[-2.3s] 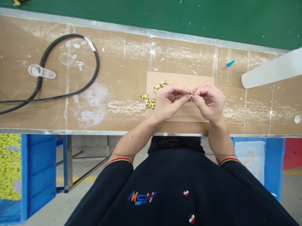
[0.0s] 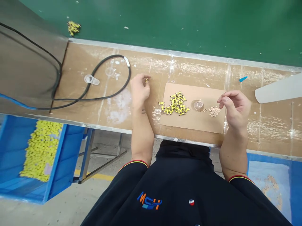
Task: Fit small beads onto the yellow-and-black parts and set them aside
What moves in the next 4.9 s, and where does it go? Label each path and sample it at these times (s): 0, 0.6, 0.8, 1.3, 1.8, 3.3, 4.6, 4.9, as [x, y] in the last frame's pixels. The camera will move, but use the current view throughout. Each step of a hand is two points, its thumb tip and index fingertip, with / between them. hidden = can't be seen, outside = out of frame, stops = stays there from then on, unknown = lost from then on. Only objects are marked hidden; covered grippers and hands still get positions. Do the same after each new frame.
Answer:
left hand: [148, 84]/[151, 79] [172, 96]/[175, 92] [170, 97]/[174, 96] [172, 98]/[174, 99] [173, 98]/[174, 99] [174, 82]/[173, 81] [205, 113]/[206, 115] [202, 113]/[204, 115]
right hand: [223, 97]/[223, 98] [212, 115]/[211, 112] [211, 116]/[208, 115] [212, 116]/[211, 119] [212, 115]/[211, 119] [211, 111]/[209, 114] [205, 116]/[211, 111] [204, 116]/[214, 107]

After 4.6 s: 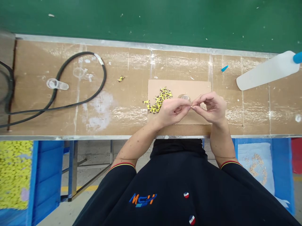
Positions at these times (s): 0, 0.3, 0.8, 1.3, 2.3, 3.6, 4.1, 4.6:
small beige bead: [191, 106] [190, 107] [190, 104] [195, 103] [189, 104] [189, 99] stops
left hand: [190, 107]/[192, 108] [188, 107]/[189, 109] [186, 104]/[193, 103] [190, 114]/[197, 105] [191, 104]/[188, 108] [173, 90]/[167, 86] [175, 90]/[167, 86] [175, 91]/[169, 85]
right hand: [191, 109]/[196, 104] [190, 110]/[198, 99] [190, 108]/[207, 88] [192, 105]/[197, 102] [188, 106]/[187, 106] [190, 100]/[189, 102] stops

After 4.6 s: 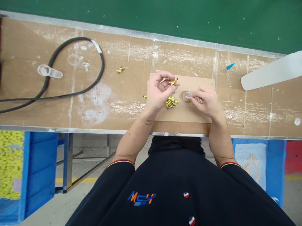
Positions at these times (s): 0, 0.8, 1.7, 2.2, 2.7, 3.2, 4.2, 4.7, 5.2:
yellow-and-black part: [173, 82] [183, 88] [191, 98] [189, 100] [191, 99] [191, 99] [194, 98] stops
small beige bead: [190, 97] [198, 97] [198, 102] [199, 102] [200, 103] [200, 103] hidden hidden hidden
left hand: [179, 87]/[172, 80] [184, 90]/[182, 87] [194, 104]/[193, 96] [192, 102]/[185, 96] [192, 100]/[189, 101] [194, 106]/[192, 97] [192, 98]/[195, 101] [193, 98]/[196, 100] [192, 100]/[198, 101]
right hand: [190, 98]/[190, 100] [197, 97]/[198, 99] [198, 103]/[197, 103] [200, 103]/[199, 102] [200, 104]/[199, 104] [200, 104]/[198, 104] [196, 102]/[195, 102] stops

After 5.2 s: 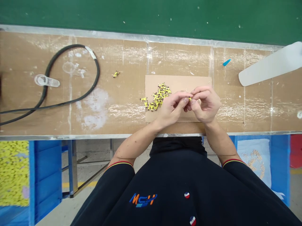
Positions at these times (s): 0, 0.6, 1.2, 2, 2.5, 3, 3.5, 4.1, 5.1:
yellow-and-black part: [190, 99] [189, 102] [189, 101] [188, 98] [186, 100] [144, 71] [123, 71] stops
left hand: [188, 100]/[194, 100] [187, 102]/[190, 103] [187, 101]/[190, 101] [186, 102]/[185, 97] [183, 100]/[182, 99] [143, 76]/[141, 75] [125, 78]/[125, 75] [147, 93]/[147, 90] [139, 96]/[146, 92]
right hand: [192, 101]/[192, 103] [187, 102]/[191, 106] [190, 103]/[192, 102] [187, 105]/[191, 104] [183, 106]/[187, 105] [190, 102]/[193, 97] [207, 87]/[207, 88] [203, 98]/[200, 96] [200, 101]/[201, 105]

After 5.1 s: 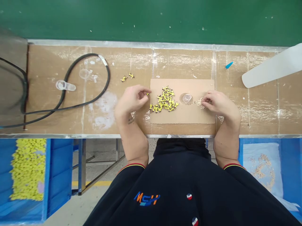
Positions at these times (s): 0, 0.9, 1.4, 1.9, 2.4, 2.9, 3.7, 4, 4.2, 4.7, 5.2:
yellow-and-black part: [147, 94] [160, 83] [157, 81] [173, 101] hidden hidden [162, 88] [166, 88] [167, 88] [169, 88] [173, 90]
small beige bead: hidden hidden hidden [197, 101] [190, 104] [191, 103] [195, 96] [193, 96] [193, 97] [193, 96] [195, 95]
left hand: [145, 99]/[151, 95] [163, 82]/[162, 80] [156, 79]/[158, 77] [187, 107]/[182, 99] [192, 106]/[189, 106] [188, 104]/[188, 105] [163, 89]/[164, 86] [168, 90]/[168, 86] [168, 90]/[170, 87] [170, 91]/[171, 87] [175, 92]/[173, 88]
right hand: [203, 103]/[205, 107] [203, 101]/[202, 105] [205, 98]/[200, 99] [197, 103]/[197, 104] [191, 106]/[200, 96] [191, 106]/[204, 97] [196, 98]/[205, 90] [194, 99]/[202, 91] [194, 98]/[203, 92] [195, 98]/[202, 93] [195, 97]/[208, 92]

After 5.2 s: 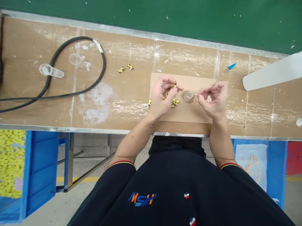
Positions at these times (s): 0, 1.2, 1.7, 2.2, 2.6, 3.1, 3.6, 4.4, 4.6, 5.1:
yellow-and-black part: [175, 87] [190, 101] [192, 100] [191, 103] [191, 104] [190, 104] [189, 104] [188, 105] stops
small beige bead: [197, 94] [205, 99] [198, 101] [194, 101] hidden hidden hidden hidden hidden hidden
left hand: [178, 88]/[175, 85] [195, 109]/[189, 101] [193, 102]/[192, 96] [194, 102]/[193, 97] [194, 102]/[192, 97] [194, 103]/[193, 98] [193, 102]/[191, 97] [192, 103]/[189, 90] stops
right hand: [197, 96]/[210, 92] [205, 102]/[216, 94] [198, 103]/[212, 98] [193, 104]/[209, 104] [193, 104]/[206, 104] [192, 105]/[201, 105] [191, 105]/[201, 107] [190, 105]/[199, 109] stops

